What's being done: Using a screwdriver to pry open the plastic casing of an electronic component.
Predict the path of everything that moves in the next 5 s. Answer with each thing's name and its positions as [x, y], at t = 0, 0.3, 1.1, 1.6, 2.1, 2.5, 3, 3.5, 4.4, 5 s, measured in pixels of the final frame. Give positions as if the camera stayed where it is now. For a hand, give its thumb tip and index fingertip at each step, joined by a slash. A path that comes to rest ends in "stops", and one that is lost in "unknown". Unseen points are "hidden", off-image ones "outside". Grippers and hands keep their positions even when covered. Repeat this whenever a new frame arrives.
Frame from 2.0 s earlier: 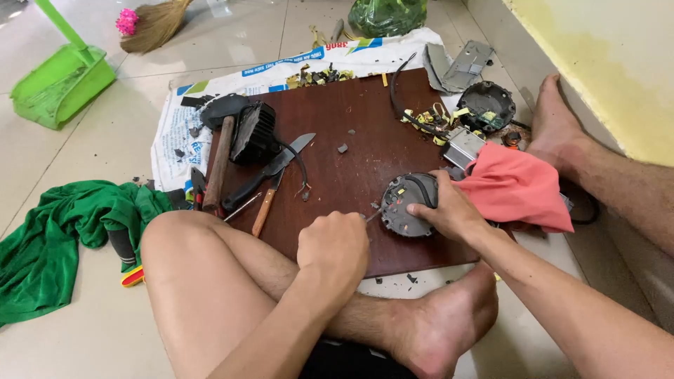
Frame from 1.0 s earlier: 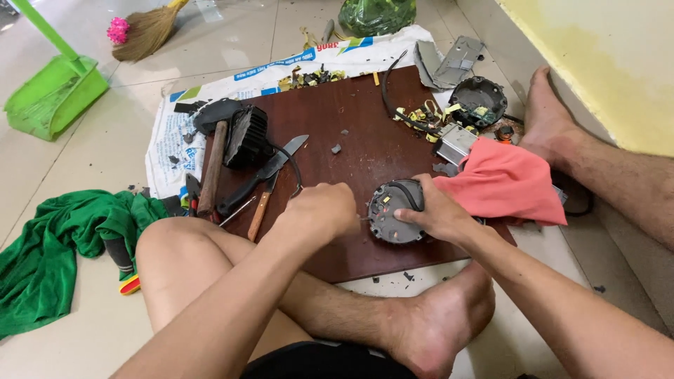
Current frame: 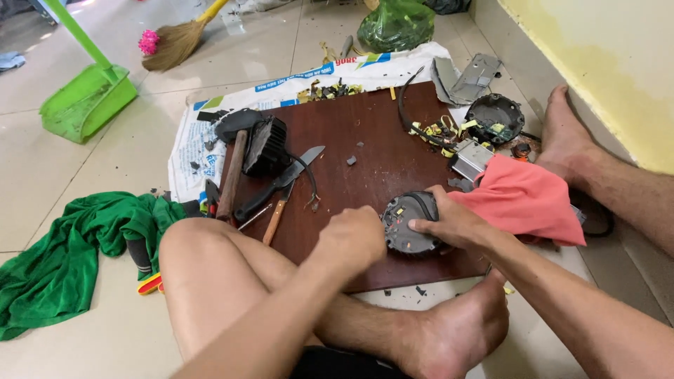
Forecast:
flathead screwdriver: [372, 240] [376, 244] [376, 252] [383, 254] [388, 257] [378, 241] [366, 222] [380, 248] [381, 238] [387, 250]
round black casing with gray filling and cable: [413, 223] [408, 224] [418, 241] [419, 243] [419, 242] [419, 241] [418, 238] [421, 219] [423, 230] [430, 232]
left hand: [364, 237]/[366, 239] [368, 282]/[367, 278] [361, 263]/[357, 258] [371, 264]/[370, 262] [385, 301]/[381, 271] [377, 270]/[377, 272] [361, 253]/[366, 234] [371, 265]/[378, 252] [363, 254]/[374, 250] [385, 260]/[384, 262]
right hand: [415, 224]/[425, 196] [412, 228]/[432, 198] [400, 222]/[416, 216] [403, 218]/[417, 214] [415, 214]/[433, 214] [413, 214]/[429, 209] [415, 212]/[427, 210] [418, 198]/[436, 186] [397, 203]/[410, 199] [412, 195]/[423, 198]

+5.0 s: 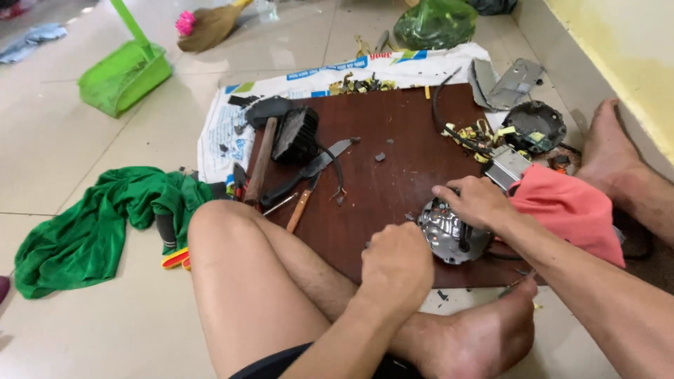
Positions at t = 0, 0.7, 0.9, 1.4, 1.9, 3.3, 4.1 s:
flathead screwdriver: [411, 244] [417, 259] [417, 246] [429, 245] [441, 245] [406, 234] [397, 234]
left hand: [409, 253]/[408, 255] [410, 286]/[414, 258] [407, 267]/[413, 250] [417, 242]/[414, 238] [438, 297]/[431, 266] [391, 243]/[400, 240] [391, 247]/[395, 236]
right hand: [438, 191]/[448, 195] [448, 188]/[458, 193] [447, 189]/[457, 195] [447, 190]/[452, 199] [449, 188]/[456, 192] [441, 192]/[448, 197] [450, 220]/[466, 206]

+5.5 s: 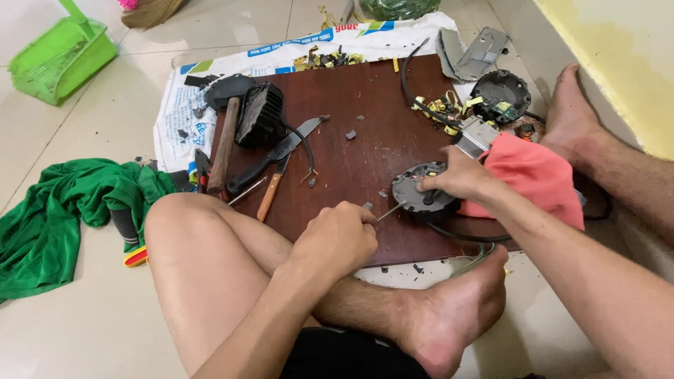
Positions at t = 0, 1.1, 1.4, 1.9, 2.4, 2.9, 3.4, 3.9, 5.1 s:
flathead screwdriver: [384, 216] [371, 205] [349, 204] [358, 204] [349, 207] [371, 196] [355, 196] [364, 211] [375, 225]
round black casing with gray filling and cable: [424, 191] [418, 206] [417, 207] [412, 203] [422, 201] [414, 201] [425, 205] [425, 205] [416, 205]
left hand: [360, 229]/[375, 227] [343, 194]/[347, 198] [331, 208]/[338, 205] [338, 210]/[344, 211] [330, 215]/[334, 207] [360, 206]/[360, 198] [341, 222]/[342, 207] [348, 243]/[350, 225] [351, 240]/[364, 235]
right hand: [420, 183]/[440, 156] [411, 173]/[415, 173] [409, 174]/[412, 176] [402, 171]/[406, 174] [410, 172]/[413, 180] [416, 168]/[416, 171] [458, 169]/[450, 169] [457, 159]/[457, 175] [436, 178]/[437, 178]

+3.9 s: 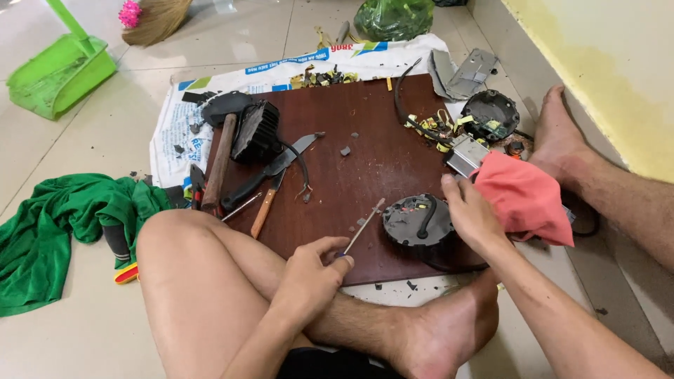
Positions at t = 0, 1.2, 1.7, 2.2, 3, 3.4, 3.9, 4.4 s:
flathead screwdriver: [359, 232] [370, 245] [379, 243] [379, 245] [376, 244] [381, 243] [390, 241] [367, 236]
left hand: [343, 264]/[345, 245] [346, 261]/[359, 256] [367, 268]/[371, 271] [369, 278]/[371, 269] [356, 265]/[367, 255] [353, 275]/[355, 267] [380, 276]/[385, 262] [360, 257]/[361, 242]
right hand: [449, 179]/[450, 194] [430, 197]/[431, 196] [432, 196]/[436, 195] [433, 195]/[436, 195] [435, 195]/[437, 193] [430, 192]/[432, 193] [432, 188]/[433, 188] [427, 203]/[425, 199]

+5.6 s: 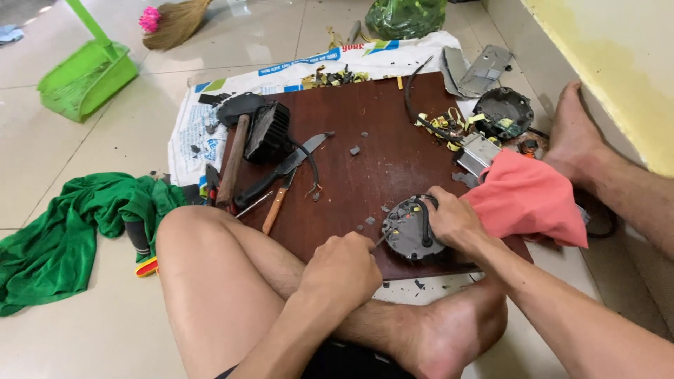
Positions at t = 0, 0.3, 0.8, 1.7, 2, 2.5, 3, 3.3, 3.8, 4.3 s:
flathead screwdriver: [381, 240] [376, 250] [390, 240] [385, 245] [389, 240] [404, 248] [397, 241] [403, 245] [420, 241] [394, 252]
left hand: [365, 261]/[372, 257] [359, 262]/[369, 256] [383, 255]/[384, 250] [366, 262]/[378, 254] [376, 253]/[385, 252] [402, 289]/[403, 268] [382, 271]/[388, 255] [398, 278]/[401, 256] [435, 267]/[425, 248] [380, 271]/[391, 255]
right hand: [425, 202]/[425, 198] [426, 201]/[427, 198] [428, 200]/[428, 196] [424, 195]/[427, 192] [423, 196]/[427, 192] [430, 195]/[435, 189] [429, 191]/[439, 189] [433, 195]/[441, 191] [432, 194]/[443, 190] [438, 193]/[447, 192]

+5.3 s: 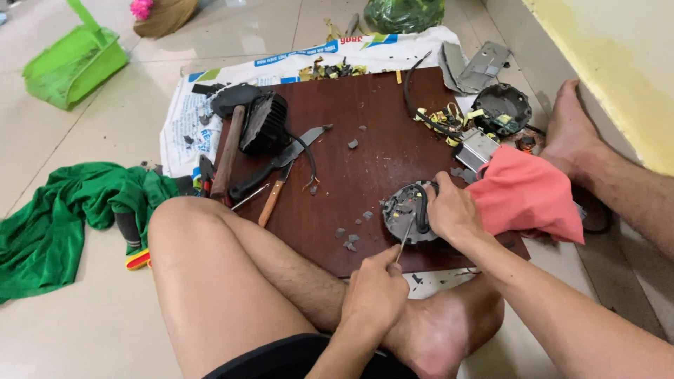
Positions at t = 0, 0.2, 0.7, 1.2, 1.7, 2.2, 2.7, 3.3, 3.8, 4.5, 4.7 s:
flathead screwdriver: [402, 244] [401, 233] [399, 228] [405, 225] [365, 202] [354, 214] [356, 213] [354, 215] [377, 220] [379, 232] [376, 236]
round black casing with gray filling and cable: [412, 213] [412, 213] [415, 215] [419, 210] [417, 210] [419, 210] [419, 212] [432, 209] [424, 211] stops
pink cloth: [526, 194] [526, 194] [526, 194] [526, 194] [526, 194] [526, 194] [526, 194] [523, 176] [524, 185] stops
left hand: [390, 267]/[397, 251] [386, 272]/[396, 246] [380, 252]/[403, 255] [400, 249]/[401, 237] [359, 227]/[360, 211] [355, 241]/[350, 223] [357, 242]/[353, 228] [356, 243]/[351, 228] [369, 246]/[374, 226] [361, 246]/[373, 239] [353, 248]/[365, 243]
right hand: [430, 188]/[433, 187] [429, 188]/[438, 186] [427, 190]/[431, 188] [433, 184]/[436, 182] [430, 169]/[433, 178] [410, 192]/[412, 183] [415, 188]/[413, 187] [419, 176]/[418, 168] [426, 177]/[453, 198] [421, 189]/[415, 185] [423, 174]/[426, 187]

